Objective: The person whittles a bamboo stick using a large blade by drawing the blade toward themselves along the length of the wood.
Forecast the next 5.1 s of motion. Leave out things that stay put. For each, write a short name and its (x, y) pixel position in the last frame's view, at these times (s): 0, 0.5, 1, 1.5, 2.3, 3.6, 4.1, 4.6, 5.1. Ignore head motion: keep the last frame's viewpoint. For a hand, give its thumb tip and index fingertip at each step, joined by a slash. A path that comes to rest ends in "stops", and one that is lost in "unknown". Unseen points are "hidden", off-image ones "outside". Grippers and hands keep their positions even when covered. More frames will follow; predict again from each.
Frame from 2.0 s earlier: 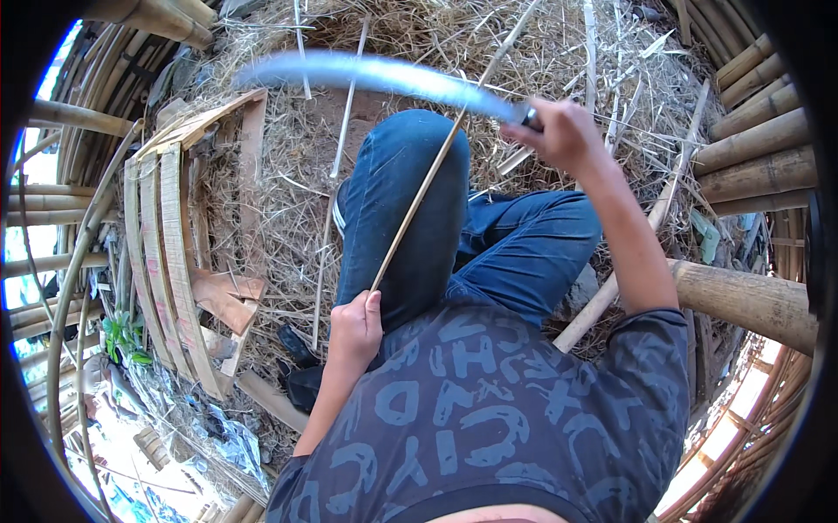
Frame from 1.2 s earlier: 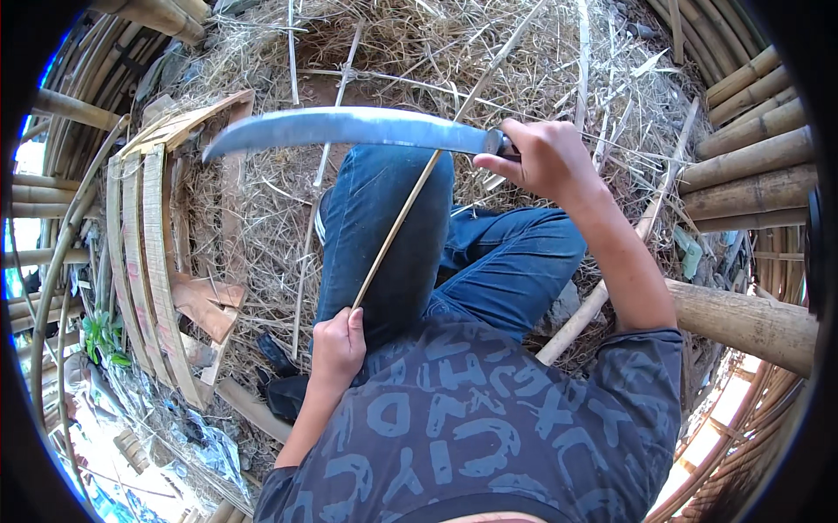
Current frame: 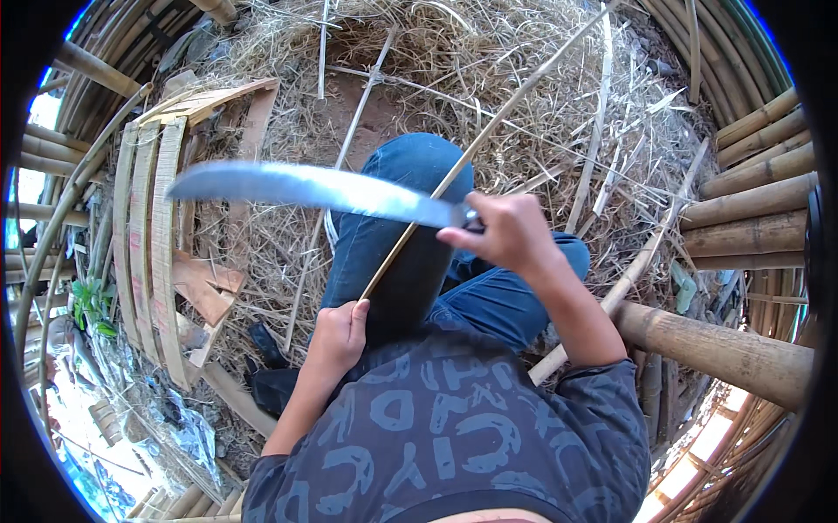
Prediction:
large steel machete: (347, 191) (425, 73) (380, 152) (358, 212) (369, 145) (359, 220) (360, 219) (376, 153) (370, 182)
long thin bamboo stick: (474, 146) (457, 151) (446, 164) (452, 162) (470, 146) (433, 146) (423, 137) (410, 128) (437, 145)
left hand: (365, 301)/(359, 320) (364, 299)/(359, 317) (367, 299)/(359, 319) (369, 301)/(360, 322) (373, 298)/(365, 317) (365, 293)/(359, 316) (360, 289)/(354, 317) (353, 286)/(347, 322) (351, 297)/(352, 328)
right hand: (439, 237)/(480, 218) (509, 155)/(542, 167) (474, 196)/(518, 186) (439, 233)/(491, 216) (463, 206)/(502, 196) (436, 222)/(491, 191) (435, 224)/(490, 193) (461, 179)/(514, 162) (459, 206)/(513, 192)

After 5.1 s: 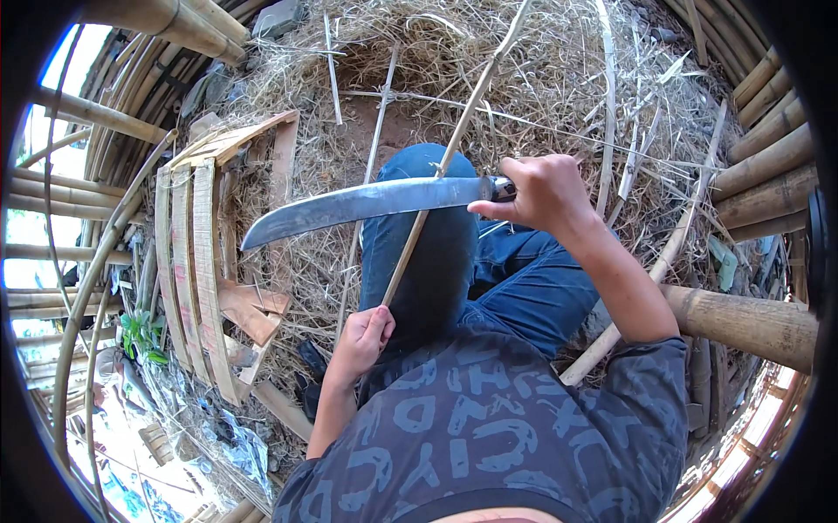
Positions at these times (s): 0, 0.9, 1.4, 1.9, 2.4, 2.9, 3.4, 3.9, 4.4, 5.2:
large steel machete: (388, 197) (332, 200) (295, 212) (288, 235) (275, 182) (324, 16) (279, 245) (259, 186) (280, 60) (299, 169)
long thin bamboo stick: (449, 154) (386, 149) (363, 142) (357, 152) (367, 132) (364, 109) (345, 117) (346, 112) (352, 109) (340, 124)
left hand: (383, 306)/(387, 336) (363, 308)/(364, 327) (334, 312)/(335, 333) (324, 322)/(329, 343) (329, 324)/(333, 342) (324, 321)/(327, 342) stops
right hand: (472, 210)/(526, 189) (417, 216)/(472, 184) (380, 215)/(439, 174) (369, 227)/(420, 176) (365, 178)/(419, 148) (415, 76)/(446, 83) (346, 224)/(386, 167) (342, 188)/(390, 146) (368, 80)/(415, 70) (377, 152)/(421, 106)

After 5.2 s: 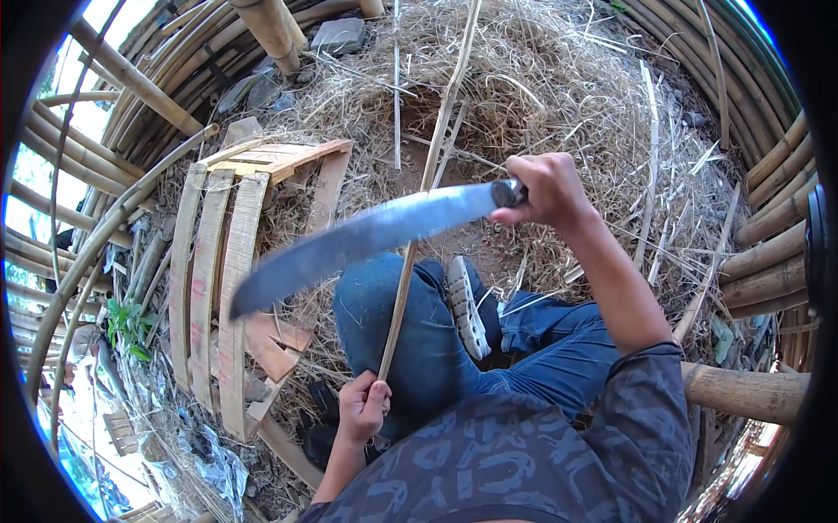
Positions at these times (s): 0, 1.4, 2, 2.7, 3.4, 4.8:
large steel machete: (390, 224) (300, 338) (359, 312) (357, 332) (390, 268) (357, 286)
long thin bamboo stick: (428, 180) (421, 185) (489, 204) (478, 207) (472, 204) (450, 215)
left hand: (380, 379)/(384, 398) (382, 380)/(380, 397) (400, 371)/(395, 384) (400, 368)/(395, 381) stops
right hand: (483, 228)/(527, 189) (414, 356)/(453, 323) (455, 348)/(499, 327) (456, 335)/(504, 297) (488, 278)/(537, 249) (462, 298)/(503, 265)

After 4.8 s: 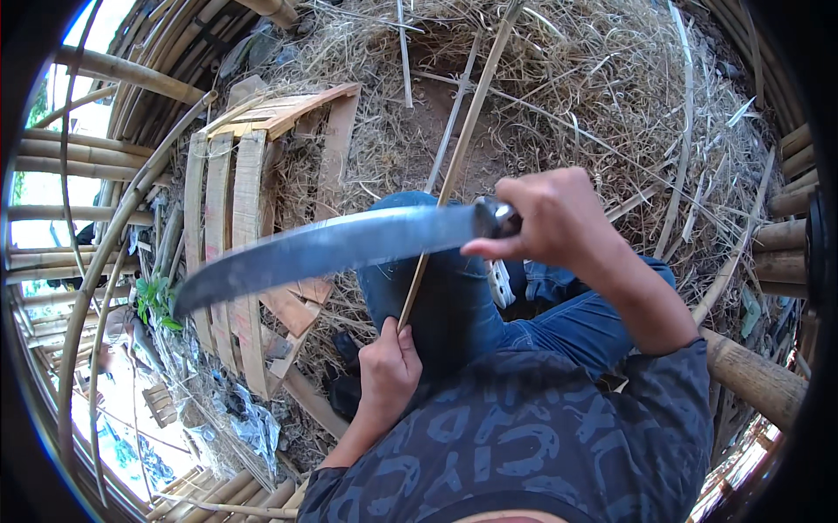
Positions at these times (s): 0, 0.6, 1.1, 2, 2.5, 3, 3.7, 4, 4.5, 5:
large steel machete: (354, 241) (360, 203) (364, 115) (378, 124) (362, 273) (425, 71) (334, 273) (358, 278) (403, 75) (502, 45)
long thin bamboo stick: (460, 154) (452, 132) (484, 104) (469, 108) (496, 113) (486, 125) (497, 134) (509, 134) (519, 115) (515, 136)
left hand: (406, 324)/(403, 333) (405, 322)/(401, 331) (408, 324)/(403, 336) (413, 323)/(407, 335) (412, 324)/(408, 338) (413, 325)/(406, 336) (411, 324)/(400, 340) (403, 322)/(391, 345) (406, 321)/(396, 342) (415, 325)/(403, 342)
right hand: (471, 251)/(520, 213) (478, 218)/(526, 185) (503, 186)/(543, 182) (509, 196)/(563, 185) (473, 287)/(533, 244) (538, 164)/(571, 159) (461, 282)/(510, 244) (477, 274)/(522, 225) (532, 220)/(541, 189) (543, 175)/(550, 161)

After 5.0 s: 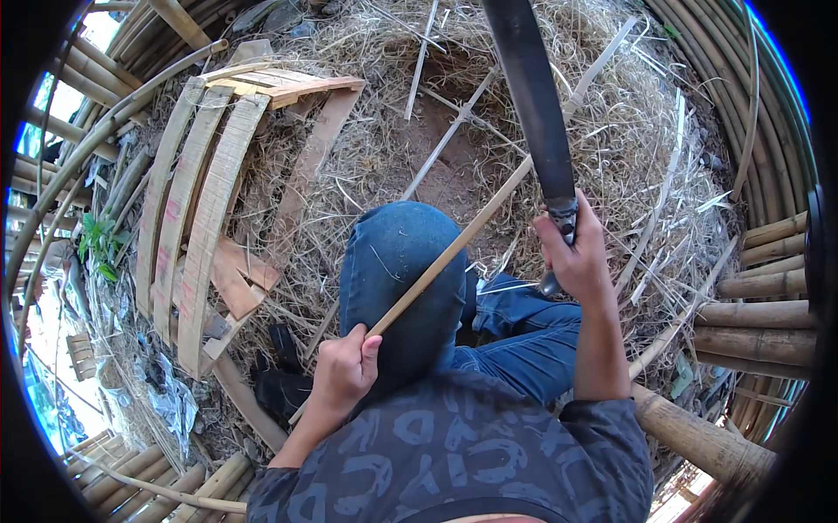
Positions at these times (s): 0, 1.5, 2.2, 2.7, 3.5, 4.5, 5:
large steel machete: (537, 94) (505, 93) (503, 89) (520, 89) (471, 113) (483, 94) (377, 177)
long thin bamboo stick: (517, 177) (480, 157) (481, 151) (485, 158) (480, 179) (481, 178) (471, 176)
left hand: (380, 333)/(362, 348) (367, 325)/(354, 345) (361, 319)/(353, 339) (352, 345)/(349, 373) (377, 358)/(370, 382) (379, 351)/(379, 376) (377, 346)/(377, 375)
right hand: (536, 219)/(544, 208) (523, 232)/(524, 202) (536, 235)/(534, 215) (557, 231)/(556, 200) (556, 246)/(553, 222) (552, 213)/(549, 196) (492, 285)/(490, 255)

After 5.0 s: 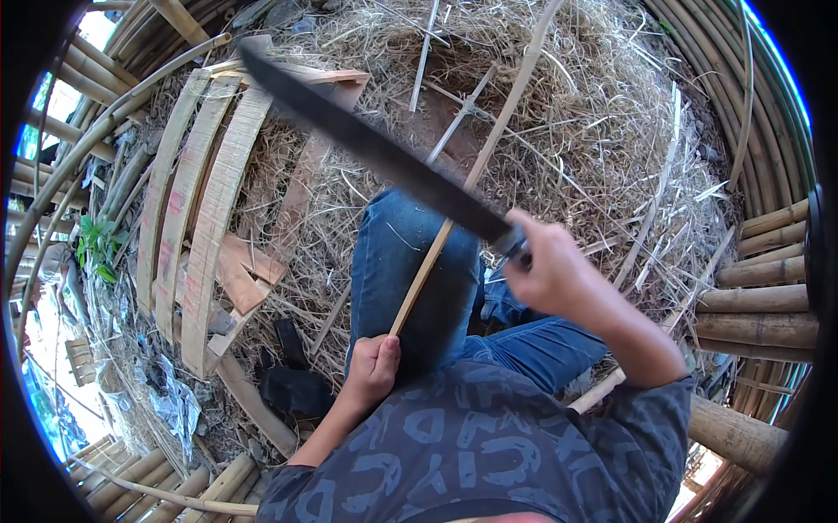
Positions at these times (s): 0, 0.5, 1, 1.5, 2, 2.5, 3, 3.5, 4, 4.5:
large steel machete: (393, 160) (477, 77) (497, 85) (487, 86) (411, 132) (411, 119) (449, 76) (463, 82) (411, 196) (414, 248)
long thin bamboo stick: (482, 161) (500, 159) (484, 163) (470, 161) (459, 156) (468, 158) (478, 162) (477, 157) (466, 162) (553, 192)
left hand: (393, 333)/(393, 364) (388, 334)/(386, 365) (389, 339)/(377, 376) (389, 338)/(376, 373) (383, 335)/(373, 371) (385, 337)/(374, 372) (390, 339)/(377, 374) (386, 335)/(376, 371) (398, 339)/(387, 372) (429, 327)/(411, 342)
right hand: (510, 264)/(506, 235) (545, 206)/(544, 184) (558, 199)/(563, 180) (551, 220)/(551, 184) (542, 240)/(536, 220) (550, 221)/(543, 200) (554, 207)/(550, 188) (547, 214)/(548, 195) (494, 294)/(517, 264) (511, 312)/(539, 278)

